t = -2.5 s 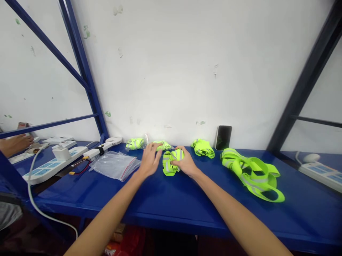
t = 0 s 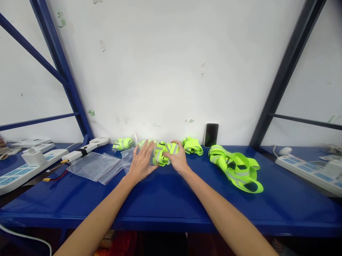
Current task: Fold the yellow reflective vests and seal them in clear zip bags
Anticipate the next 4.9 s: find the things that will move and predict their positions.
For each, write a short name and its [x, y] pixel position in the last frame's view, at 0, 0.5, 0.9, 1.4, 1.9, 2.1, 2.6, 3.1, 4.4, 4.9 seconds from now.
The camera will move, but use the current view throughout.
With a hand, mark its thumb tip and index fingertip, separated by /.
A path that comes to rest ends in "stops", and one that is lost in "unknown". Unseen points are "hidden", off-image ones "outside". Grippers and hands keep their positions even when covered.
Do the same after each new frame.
yellow reflective vest: [165, 154] [161, 155] [160, 156] [157, 160] [158, 160] [157, 160] [157, 161] [157, 161] [141, 163] [147, 165]
clear zip bag: [134, 159] [136, 163] [134, 162] [132, 163] [132, 164] [131, 164] [130, 163] [131, 163] [139, 163] [147, 165]
left hand: [160, 163]/[156, 145] [161, 169]/[154, 145] [160, 171]/[155, 150] [159, 175]/[155, 155] [159, 172]/[159, 156] [157, 170]/[156, 155] [155, 169]/[155, 155] [157, 169]/[157, 156] [172, 168]/[167, 159] [149, 154]/[154, 151]
right hand: [165, 153]/[171, 144] [162, 158]/[166, 146] [162, 160]/[163, 148] [160, 165]/[159, 152] [158, 166]/[156, 153] [161, 161]/[158, 150] [158, 162]/[160, 158] [156, 162]/[161, 159] unknown

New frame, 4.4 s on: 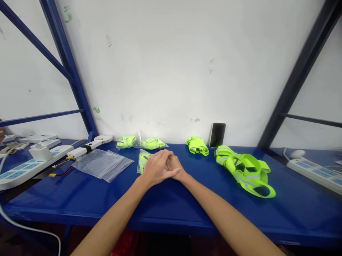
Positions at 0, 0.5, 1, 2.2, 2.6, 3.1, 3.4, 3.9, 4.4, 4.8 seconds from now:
yellow reflective vest: [146, 162] [152, 164] [154, 162] [146, 162] stops
clear zip bag: [145, 162] [153, 164] [155, 162] [149, 161] stops
left hand: [178, 168]/[173, 159] [155, 153]/[160, 150] [168, 149]/[166, 158] [156, 142]/[155, 145] [161, 145]/[159, 147] stops

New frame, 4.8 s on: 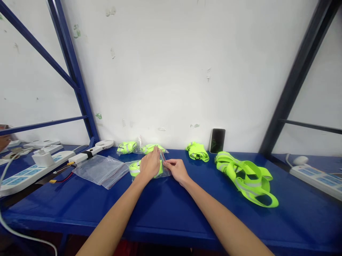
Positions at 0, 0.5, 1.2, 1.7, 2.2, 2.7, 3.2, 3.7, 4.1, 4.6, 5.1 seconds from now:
yellow reflective vest: [145, 169] [146, 169] [148, 169] [149, 168] [149, 168] [148, 168] [146, 167] [146, 168] [148, 164] [165, 157] [171, 153]
clear zip bag: [149, 168] [149, 168] [150, 168] [150, 168] [150, 168] [150, 167] [148, 167] [148, 167] [149, 164] [166, 155] [172, 153]
left hand: [160, 151]/[159, 154] [161, 152]/[160, 154] [164, 155]/[164, 157] [165, 156]/[165, 157] [165, 155]/[165, 157] [163, 153]/[163, 154] [159, 151]/[159, 152] [158, 150]/[159, 152] [158, 153]/[159, 147] [163, 162]/[166, 162] [166, 169]/[168, 170]
right hand: [163, 162]/[162, 164] [163, 161]/[163, 163] [165, 158]/[163, 160] [167, 157]/[163, 160] [166, 158]/[164, 161] [167, 162]/[167, 166] [167, 168]/[167, 170] [166, 165]/[166, 169] [168, 161]/[165, 164] [180, 153]/[178, 154] [186, 150]/[184, 151]

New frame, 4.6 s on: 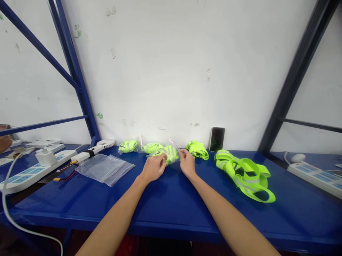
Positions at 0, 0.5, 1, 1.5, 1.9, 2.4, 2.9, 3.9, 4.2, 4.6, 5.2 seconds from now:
yellow reflective vest: [166, 155] [172, 152] [174, 147] stops
clear zip bag: [167, 154] [173, 151] [175, 147] stops
yellow reflective vest: [198, 149] [198, 149] [198, 149] [198, 149] [196, 147] [193, 150] [174, 150] [174, 172] [172, 178] [169, 189] [169, 190]
left hand: [164, 160]/[167, 160] [167, 167]/[169, 168] [165, 164]/[167, 158] [157, 160]/[156, 149] [155, 158]/[154, 150] [160, 159]/[164, 157] [162, 157]/[161, 147] [161, 158]/[160, 147] [157, 153]/[157, 146] [159, 154]/[165, 154] [165, 157]/[164, 151]
right hand: [180, 152]/[178, 153] [187, 148]/[184, 150] [188, 147]/[187, 145] [179, 154]/[184, 146] [192, 153]/[193, 145] [190, 154]/[197, 148] [188, 146]/[186, 144] [173, 158]/[168, 162] [170, 164]/[167, 164] [167, 169]/[163, 157] [177, 149]/[167, 157]

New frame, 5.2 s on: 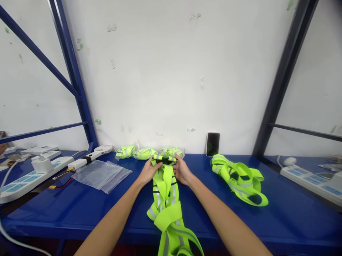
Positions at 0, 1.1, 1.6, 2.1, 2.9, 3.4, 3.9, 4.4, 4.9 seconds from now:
yellow reflective vest: [166, 196] [160, 199] [161, 200] [162, 200] [159, 202] [158, 203] [164, 193] [164, 190] [165, 182]
left hand: [163, 163]/[162, 157] [164, 165]/[164, 161] [161, 164]/[166, 165] [167, 167]/[169, 165] [160, 166]/[162, 165] [156, 156]/[166, 160] [161, 166]/[160, 156] [155, 162]/[156, 157] [166, 166]/[166, 158]
right hand: [174, 155]/[164, 163] [168, 164]/[165, 161] [170, 161]/[171, 155] [167, 163]/[166, 158] [165, 164]/[166, 158] [166, 166]/[164, 156] [169, 159]/[163, 158] [165, 165]/[162, 162] [171, 161]/[172, 152]

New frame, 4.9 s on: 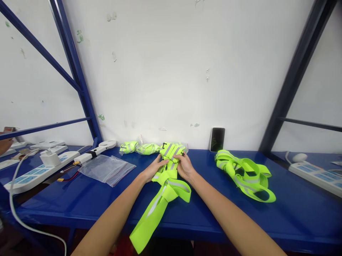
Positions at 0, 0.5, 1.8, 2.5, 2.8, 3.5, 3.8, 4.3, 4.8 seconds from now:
yellow reflective vest: [168, 176] [171, 171] [164, 162] [164, 163] [168, 163] [168, 158] [173, 163] [173, 169] [163, 152]
left hand: [169, 160]/[169, 153] [170, 165]/[168, 152] [162, 156]/[161, 150] [161, 159]/[163, 149] [157, 159]/[163, 149] [162, 164]/[164, 153] [167, 170]/[172, 158] [162, 172]/[170, 160] [159, 153]/[156, 146]
right hand: [174, 156]/[175, 147] [178, 154]/[181, 146] [174, 157]/[168, 155] [168, 166]/[167, 162] [170, 166]/[167, 160] [172, 158]/[170, 154] [177, 152]/[179, 155] [184, 157]/[185, 140] [168, 163]/[168, 162]

